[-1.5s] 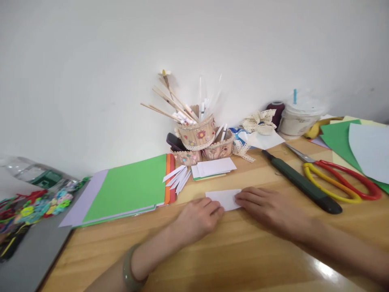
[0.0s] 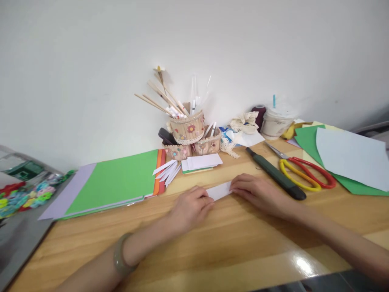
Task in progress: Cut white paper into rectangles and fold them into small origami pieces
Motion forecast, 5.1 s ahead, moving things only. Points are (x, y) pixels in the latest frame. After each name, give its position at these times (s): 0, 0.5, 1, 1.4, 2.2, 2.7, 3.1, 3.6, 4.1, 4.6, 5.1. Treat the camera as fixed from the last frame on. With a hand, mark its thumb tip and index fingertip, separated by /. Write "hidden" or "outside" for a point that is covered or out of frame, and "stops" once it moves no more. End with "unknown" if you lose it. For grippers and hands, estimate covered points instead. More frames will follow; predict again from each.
left hand: (211, 203)/(212, 206) (204, 199)/(207, 198) (202, 196)/(204, 197) (201, 197)/(201, 199) (199, 201)/(205, 203) (211, 202)/(222, 194) (205, 203)/(217, 196) (191, 205)/(204, 199) (192, 205)/(204, 200) (191, 203)/(204, 203) (201, 196)/(208, 183)
right hand: (232, 190)/(230, 195) (230, 186)/(223, 187) (232, 187)/(226, 184) (232, 186)/(227, 182) (232, 187)/(234, 188) (234, 187)/(230, 190) (245, 201)/(228, 195) (252, 202)/(233, 194) (242, 206)/(222, 195) (244, 197)/(233, 193) (228, 194)/(224, 192)

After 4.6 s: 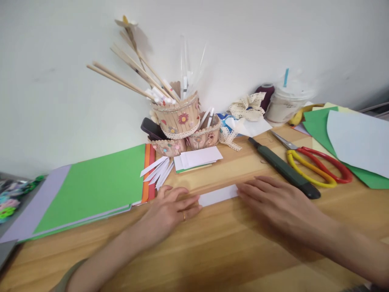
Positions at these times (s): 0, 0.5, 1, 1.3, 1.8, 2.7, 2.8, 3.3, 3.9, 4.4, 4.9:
small white paper rectangle: (218, 195) (214, 194) (209, 194) (208, 206) (209, 197) (210, 189) (211, 186) stops
left hand: (188, 211)/(204, 208) (200, 202)/(207, 185) (199, 182)/(201, 178) (210, 181)/(210, 184) (209, 187)/(211, 182) (201, 193)/(204, 190) (199, 192)/(202, 190) (202, 200)/(207, 202) (204, 208)/(206, 210) (203, 210)/(209, 207) (206, 210)/(210, 205)
right hand: (251, 201)/(237, 194) (232, 197)/(227, 193) (218, 188)/(225, 196) (218, 207)/(203, 207) (217, 197)/(211, 191) (221, 198)/(212, 195) (222, 195)/(214, 195) (220, 202)/(217, 203) (216, 194)/(217, 203) stops

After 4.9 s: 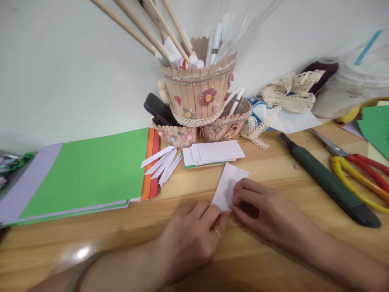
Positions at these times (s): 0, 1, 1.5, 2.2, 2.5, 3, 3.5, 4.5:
small white paper rectangle: (229, 189) (235, 233) (244, 231) (244, 231) (243, 232) (243, 232) (243, 231) (232, 189)
left hand: (221, 221)/(224, 214) (213, 210)/(218, 204) (217, 212)/(224, 202) (212, 211)/(221, 205) (210, 212)/(221, 206) (210, 212)/(219, 205) (210, 215)/(215, 212) (213, 218)/(222, 207)
right hand: (237, 203)/(237, 212) (229, 225)/(219, 217) (234, 197)/(231, 195) (244, 208)/(229, 205) (243, 209)/(228, 205) (244, 209)/(231, 205) (269, 234)/(257, 239) (239, 207)/(239, 212)

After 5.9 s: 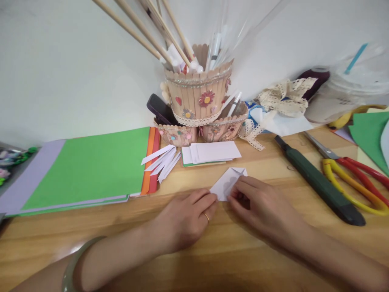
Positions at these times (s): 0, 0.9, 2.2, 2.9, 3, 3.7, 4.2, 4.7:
small white paper rectangle: (227, 185) (227, 187) (235, 211) (235, 214) (234, 214) (234, 213) (228, 196) (221, 189)
left hand: (214, 210)/(218, 202) (214, 208)/(220, 202) (200, 201)/(219, 198) (203, 203)/(221, 197) (203, 204)/(221, 197) (205, 205)/(219, 199) (201, 198)/(212, 194) (208, 198)/(207, 196)
right hand: (234, 194)/(236, 202) (240, 204)/(231, 208) (231, 186)/(225, 186) (235, 200)/(227, 196) (235, 200)/(227, 196) (234, 202)/(223, 196) (262, 193)/(248, 194) (242, 193)/(227, 186)

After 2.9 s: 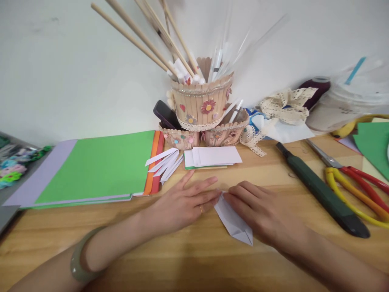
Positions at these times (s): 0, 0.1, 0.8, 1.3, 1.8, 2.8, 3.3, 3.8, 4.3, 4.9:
small white paper rectangle: (233, 218) (233, 218) (233, 217) (228, 200) (221, 193) (218, 187) stops
left hand: (202, 206)/(220, 200) (202, 206)/(220, 201) (205, 208)/(219, 202) (200, 201)/(211, 197) (207, 200)/(207, 199) (208, 196)/(205, 198) (203, 192)/(204, 198) (202, 192)/(202, 197) (203, 190)/(202, 195) (203, 191)/(216, 191)
right hand: (234, 204)/(226, 200) (234, 204)/(227, 200) (233, 206)/(223, 200) (260, 198)/(247, 199) (241, 198)/(227, 189) (236, 192)/(235, 198) (232, 188)/(235, 196) (231, 188)/(236, 193) (232, 187)/(235, 193) (239, 195)/(226, 197)

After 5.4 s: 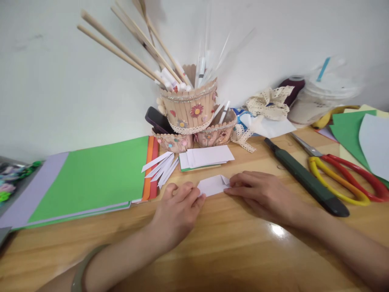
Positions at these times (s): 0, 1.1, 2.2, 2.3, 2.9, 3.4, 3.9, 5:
small white paper rectangle: (213, 187) (207, 201) (214, 202) (215, 202) (215, 201) (215, 199) (215, 199) (220, 197)
left hand: (194, 199)/(206, 198) (197, 197)/(202, 183) (200, 199)/(201, 201) (200, 203)/(204, 206) (206, 210)/(205, 211) (205, 204)/(204, 211) (204, 202)/(202, 208) (205, 218)/(212, 206)
right hand: (241, 192)/(225, 194) (222, 245)/(207, 242) (232, 201)/(229, 206) (234, 201)/(232, 207) (234, 198)/(231, 204) (232, 195)/(231, 202) (232, 194)/(230, 201) (242, 222)/(220, 208)

